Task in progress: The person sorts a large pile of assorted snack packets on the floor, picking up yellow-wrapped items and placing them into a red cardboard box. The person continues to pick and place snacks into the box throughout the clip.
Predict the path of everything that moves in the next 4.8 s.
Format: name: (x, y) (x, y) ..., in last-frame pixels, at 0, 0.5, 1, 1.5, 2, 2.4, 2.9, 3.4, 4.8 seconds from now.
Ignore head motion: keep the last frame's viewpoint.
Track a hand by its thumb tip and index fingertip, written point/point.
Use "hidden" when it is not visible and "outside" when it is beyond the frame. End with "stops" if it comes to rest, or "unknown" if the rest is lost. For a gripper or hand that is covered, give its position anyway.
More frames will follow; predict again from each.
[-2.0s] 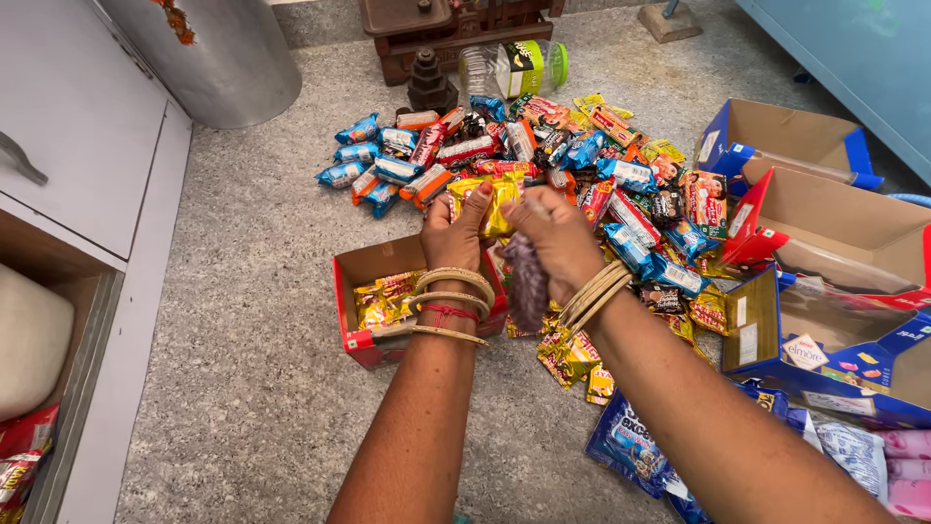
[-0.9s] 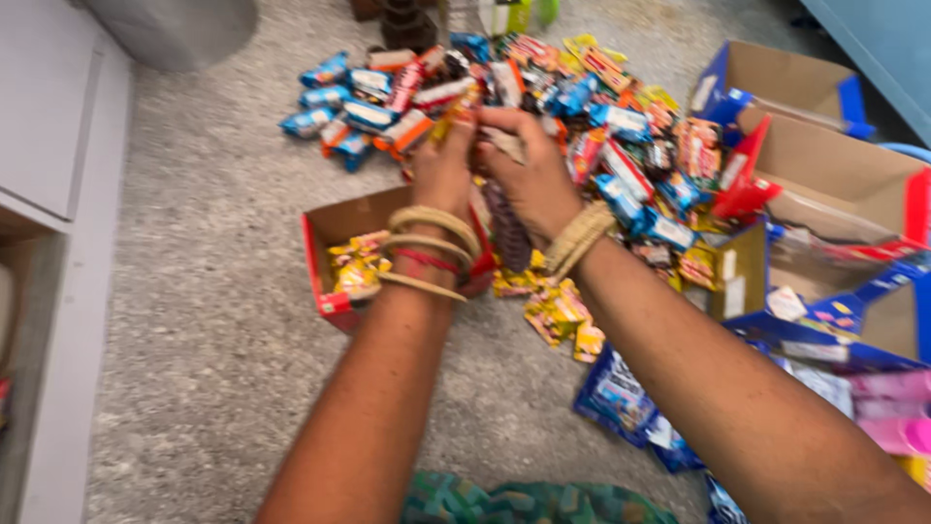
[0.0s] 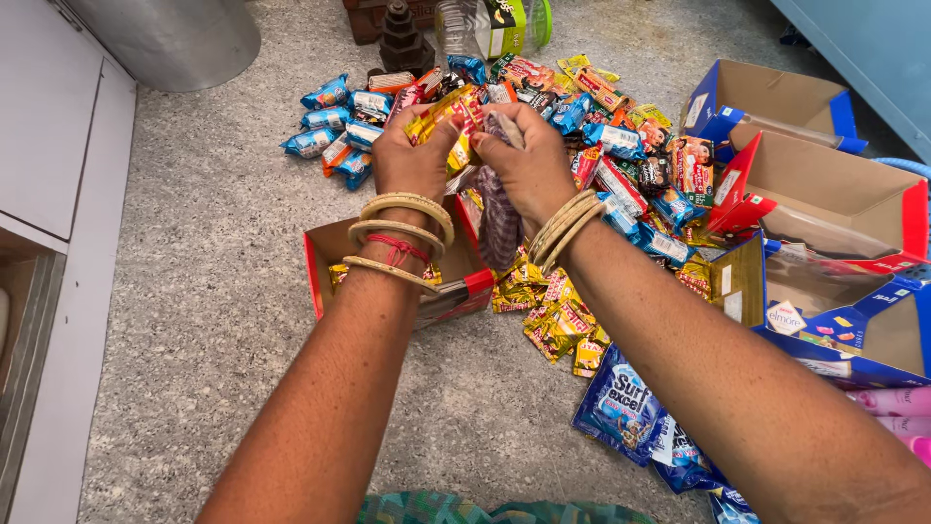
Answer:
purple checked cloth: (498, 211) (476, 229) (443, 204) (435, 226) (439, 219) (442, 213) (555, 253) (614, 273) (543, 186)
yellow snack packet: (448, 116) (428, 150) (409, 238) (435, 256) (435, 272) (449, 256) (449, 256) (449, 256) hidden
left hand: (454, 116)/(446, 112) (410, 132)/(413, 133) (389, 229)/(389, 234) (418, 249)/(414, 248) (429, 266)/(429, 254) (436, 242)/(436, 235) (502, 203)/(493, 196) (553, 220)/(544, 214) (496, 67)/(498, 62)
right hand: (476, 138)/(479, 116) (455, 151)/(458, 141) (430, 222)/(429, 207) (433, 241)/(433, 225) (439, 262)/(433, 249) (442, 224)/(435, 212) (509, 200)/(509, 187) (570, 223)/(566, 213) (537, 109)/(514, 91)

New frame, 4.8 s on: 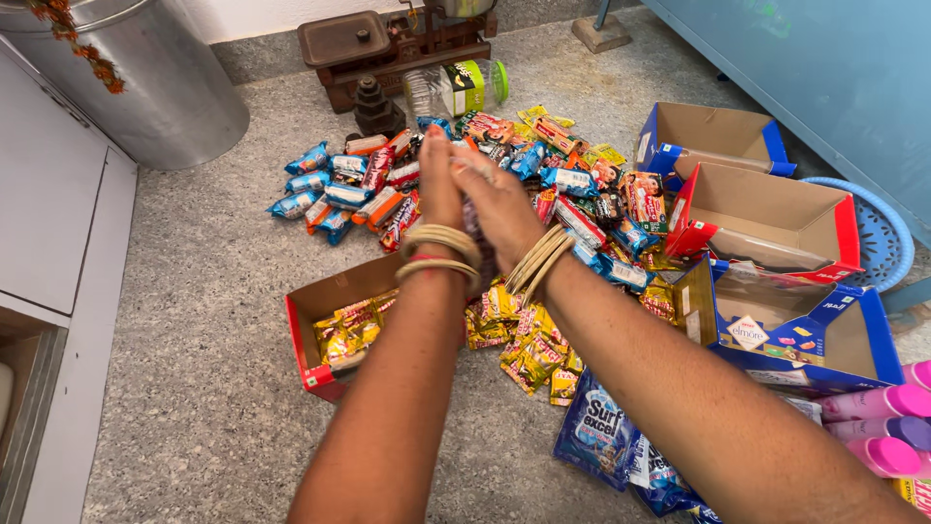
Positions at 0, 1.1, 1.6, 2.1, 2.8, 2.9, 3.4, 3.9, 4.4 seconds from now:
purple checked cloth: (476, 233) (454, 269) (446, 274) (445, 292) (437, 270) (432, 275) (435, 299) (456, 327) (475, 335)
yellow snack packet: hidden hidden (404, 177) (390, 153) (402, 174) (393, 182) (394, 240) (393, 287) (406, 302)
left hand: (431, 133)/(438, 126) (404, 143)/(438, 143) (391, 151)/(394, 152) (404, 148)/(388, 144) (408, 161)/(429, 167) (399, 164)/(412, 163) (388, 224)/(383, 215) (384, 273)/(383, 273) (394, 286)/(396, 286)
right hand: (459, 169)/(442, 153) (422, 161)/(413, 136) (419, 189)/(409, 197) (403, 210)/(394, 187) (421, 195)/(427, 192) (410, 199)/(422, 192) (408, 235)/(411, 229) (408, 282)/(409, 262) (409, 297)/(404, 288)

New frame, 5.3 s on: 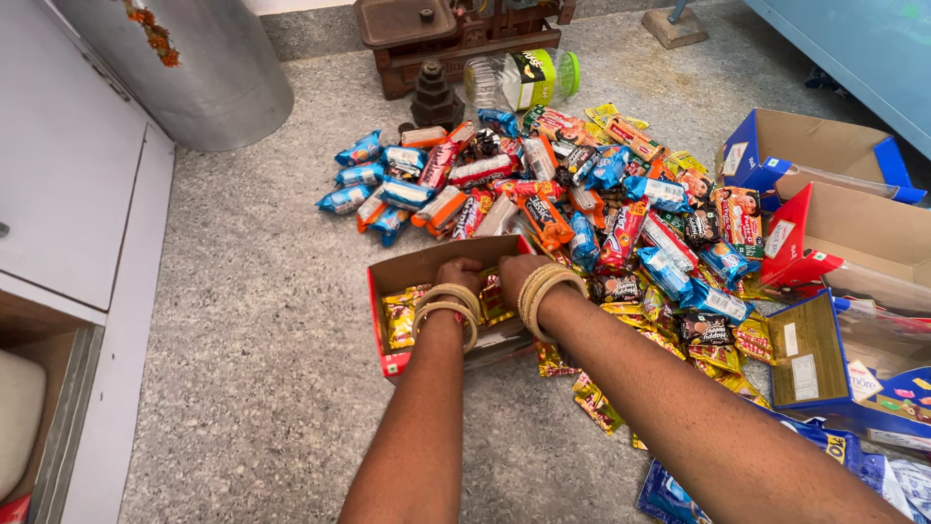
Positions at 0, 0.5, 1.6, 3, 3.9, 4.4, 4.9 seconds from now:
purple checked cloth: hidden hidden (594, 378) (623, 368) (572, 302) (534, 253) (529, 269)
yellow snack packet: hidden hidden hidden hidden hidden (513, 195) (502, 214)
left hand: (475, 279)/(479, 268) (475, 287)/(477, 272) (502, 298)/(509, 291) (601, 323)/(569, 293) (561, 218)/(573, 212) (503, 186)/(508, 180) (496, 189)/(492, 185)
right hand: (511, 282)/(513, 277) (505, 295)/(496, 278) (519, 304)/(525, 293) (582, 293)/(580, 280) (586, 196)/(579, 168) (545, 206)/(553, 175) (536, 195)/(507, 180)

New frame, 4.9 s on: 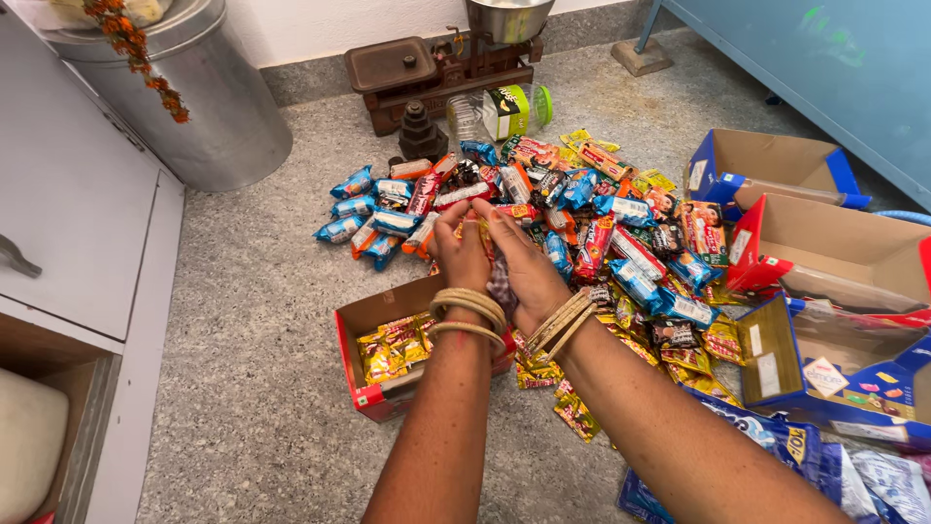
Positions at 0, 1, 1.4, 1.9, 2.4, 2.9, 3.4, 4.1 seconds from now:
purple checked cloth: (500, 284) (494, 298) (490, 313) (480, 321) (456, 349) hidden hidden hidden
yellow snack packet: (477, 236) (469, 246) (466, 249) (442, 244) (403, 328) hidden hidden hidden
left hand: (473, 214)/(470, 210) (458, 213)/(459, 192) (451, 237)/(428, 223) (435, 240)/(421, 232) (389, 316)/(383, 319) (385, 348)/(378, 340) (383, 352)/(374, 341) (385, 345)/(383, 335)
right hand: (501, 218)/(479, 207) (480, 232)/(465, 226) (478, 248)/(476, 233) (463, 256)/(466, 253) (417, 324)/(411, 311) (410, 370)/(405, 355) (400, 369)/(391, 354) (431, 371)/(400, 370)

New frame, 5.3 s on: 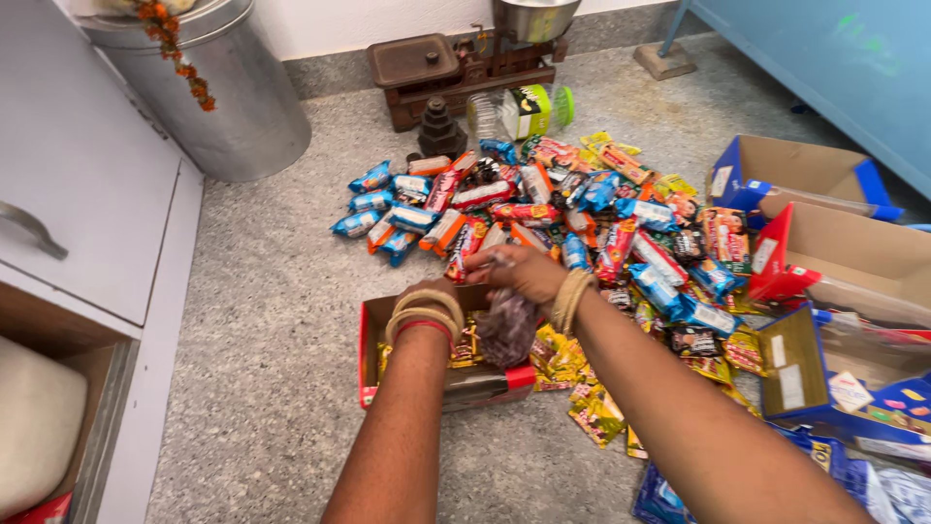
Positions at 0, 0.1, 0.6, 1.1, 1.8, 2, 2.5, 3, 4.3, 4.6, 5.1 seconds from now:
purple checked cloth: (508, 326) (531, 319) (627, 382) (612, 319) (626, 303) (595, 313) hidden hidden (548, 344) stops
yellow snack packet: hidden hidden hidden hidden (603, 263) (577, 254) (578, 252) (579, 249) (437, 361) (434, 361) (429, 370)
left hand: (447, 306)/(441, 300) (479, 290)/(471, 287) (581, 350)/(565, 316) (581, 298)/(579, 297) (589, 269)/(594, 262) (562, 249)/(563, 247) (560, 252)/(554, 237) (577, 263)/(585, 249) (416, 355)/(413, 345) (416, 353)/(412, 334) (410, 346)/(409, 342)
right hand: (487, 280)/(471, 266) (522, 267)/(509, 260) (590, 330)/(587, 329) (616, 262)/(601, 254) (643, 228)/(633, 218) (594, 250)/(573, 249) (583, 246)/(564, 230) (603, 229)/(583, 219) (471, 365)/(430, 348) (471, 371)/(439, 357) (466, 376)/(440, 369)

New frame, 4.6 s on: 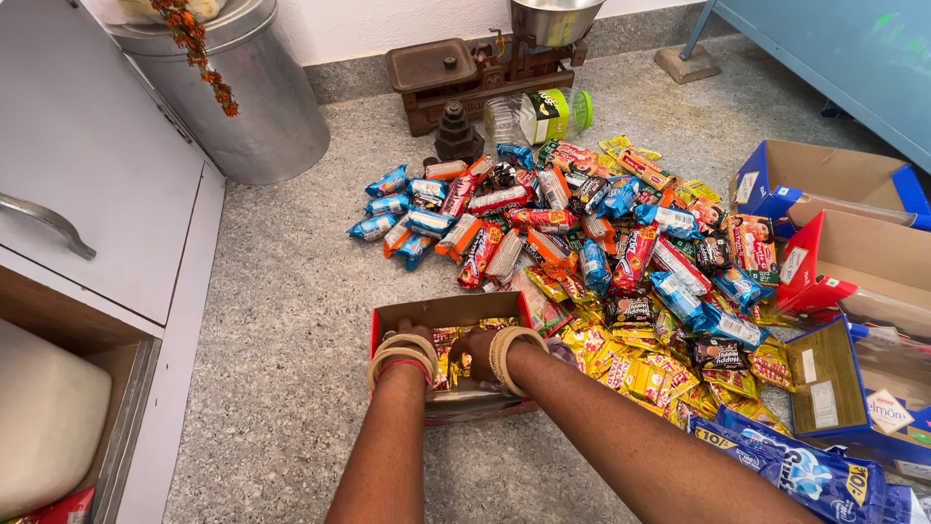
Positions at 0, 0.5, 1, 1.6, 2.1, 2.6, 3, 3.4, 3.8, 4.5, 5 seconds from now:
purple checked cloth: (560, 354) (557, 353) (538, 362) (632, 392) (613, 406) (615, 338) (617, 270) (608, 289) (632, 341) (614, 362) hidden
yellow snack packet: hidden hidden hidden hidden hidden (632, 298) (601, 284) (566, 267) (610, 277) (598, 288) (579, 287)
left hand: (426, 357)/(422, 338) (420, 350)/(419, 346) (484, 314)/(474, 308) (611, 369)/(586, 339) (588, 376)/(571, 346) (631, 315)/(627, 289) (617, 300)/(629, 290) (566, 273)/(555, 267) (592, 259)/(590, 261) (570, 273)/(567, 268) (579, 275)/(578, 273)
right hand: (482, 377)/(449, 362) (476, 382)/(450, 375) (501, 325)/(494, 315) (602, 346)/(594, 337) (587, 357)/(584, 351) (649, 279)/(623, 268) (642, 268)/(617, 251) (603, 294)/(606, 258) (666, 259)/(646, 249) (621, 288)/(613, 277) (612, 284)/(583, 269)

